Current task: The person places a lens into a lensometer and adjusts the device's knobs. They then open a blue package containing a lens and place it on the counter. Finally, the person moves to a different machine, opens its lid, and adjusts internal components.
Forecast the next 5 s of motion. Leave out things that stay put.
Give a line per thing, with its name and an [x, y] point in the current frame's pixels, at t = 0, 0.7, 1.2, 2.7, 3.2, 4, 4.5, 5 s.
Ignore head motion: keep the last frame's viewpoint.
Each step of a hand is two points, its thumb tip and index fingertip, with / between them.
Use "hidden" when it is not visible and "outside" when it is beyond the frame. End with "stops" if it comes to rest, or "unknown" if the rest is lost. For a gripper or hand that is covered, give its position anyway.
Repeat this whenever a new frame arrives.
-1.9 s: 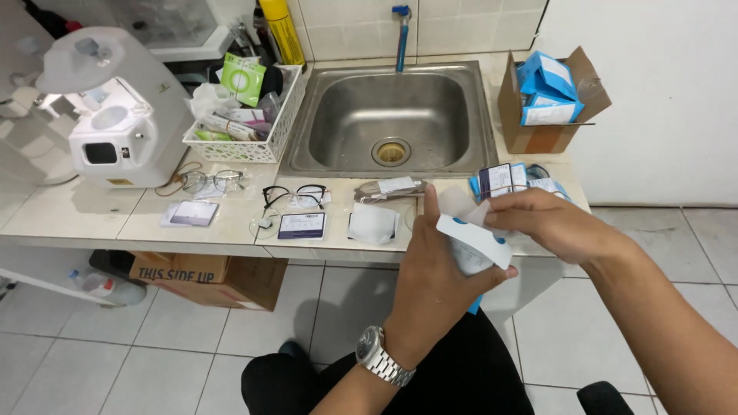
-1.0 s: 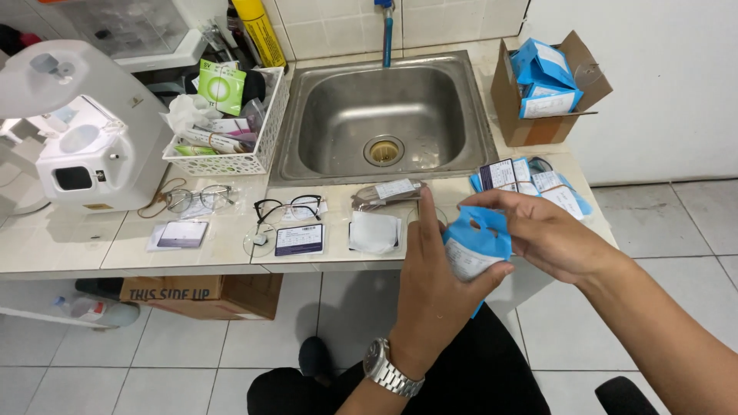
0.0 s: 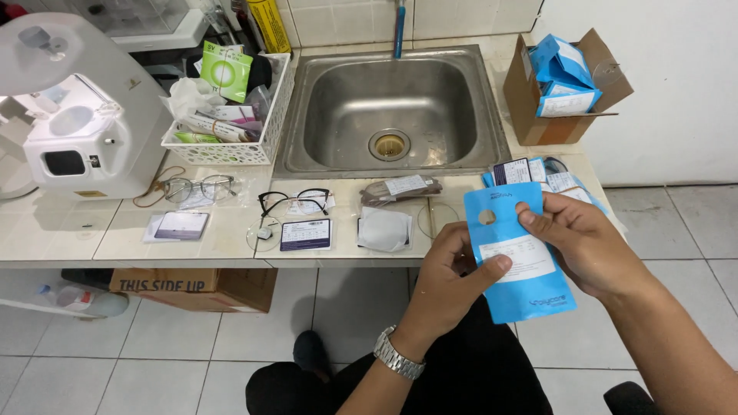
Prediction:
blue lens packet with white label: [518, 254] [536, 283] [496, 227] [711, 91] outside hidden hidden hidden
left hand: [504, 260]/[497, 245] [521, 283]/[522, 267] [475, 211]/[485, 218] outside outside outside outside outside
right hand: [521, 212]/[501, 212] [537, 282]/[525, 236] [533, 270]/[534, 233] [662, 83]/[655, 79] outside outside outside outside

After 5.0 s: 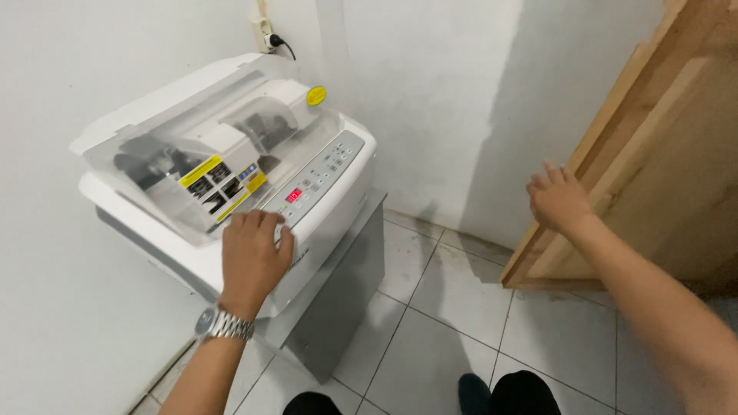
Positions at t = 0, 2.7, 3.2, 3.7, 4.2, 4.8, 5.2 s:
large clear machine lid with yellow stickers: [213, 150] [222, 147] [217, 145] [234, 146] [187, 57] [179, 39] [182, 67]
small clear chamber cover: [263, 124] [263, 124] [263, 124] [263, 124] [263, 124] [257, 92] [231, 90]
left hand: [283, 229]/[281, 222] [281, 175]/[276, 166] [291, 174]/[285, 166] [293, 170]/[291, 176] [263, 56]/[260, 56] [221, 41]/[209, 31] [354, 150]/[347, 137]

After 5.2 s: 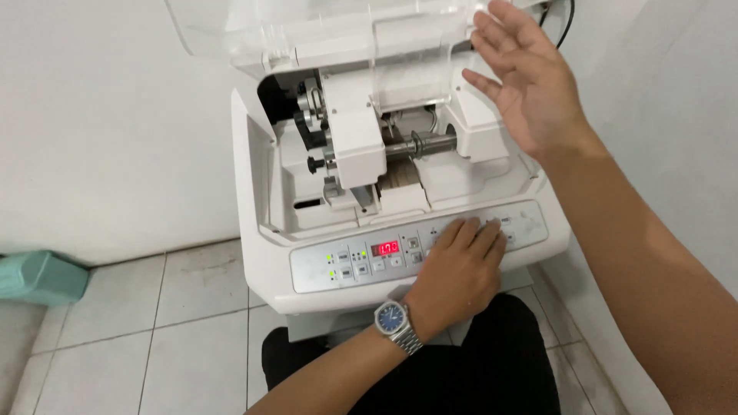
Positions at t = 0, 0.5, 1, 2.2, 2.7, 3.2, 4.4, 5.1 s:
clear lens with grey block: [415, 144] [415, 144] [415, 144] [427, 164] [427, 230] [470, 225] [405, 170] [409, 166]
left hand: [493, 263]/[501, 236] [510, 265]/[507, 258] [481, 263]/[488, 241] [342, 207]/[351, 194] [413, 231]/[420, 220] [404, 269]/[411, 254] [293, 206]/[299, 216] [289, 207]/[298, 215]
right hand: [495, 57]/[492, 7] [548, 232]/[537, 216] [522, 207]/[512, 196] [443, 161]/[441, 171] [428, 247]/[432, 215] [480, 228]/[470, 208] [403, 164]/[418, 160] [409, 162]/[420, 161]

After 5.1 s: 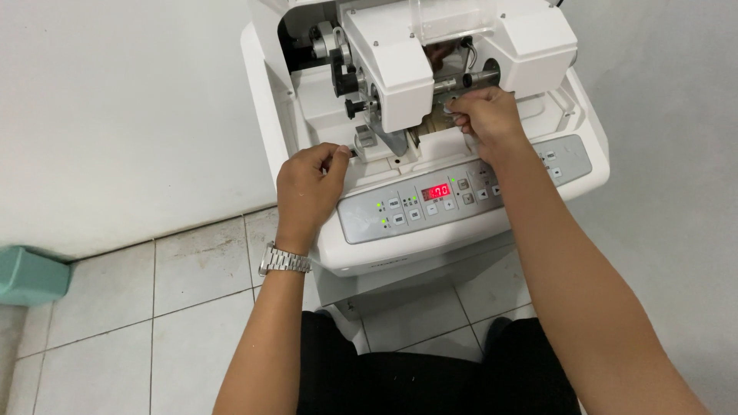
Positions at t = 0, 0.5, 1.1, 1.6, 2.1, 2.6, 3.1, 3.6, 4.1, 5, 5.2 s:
left hand: [342, 149]/[350, 160] [338, 147]/[347, 158] [339, 147]/[339, 176] [340, 146]/[339, 175] [340, 146]/[342, 172] [340, 146]/[343, 173] [340, 149]/[349, 165] stops

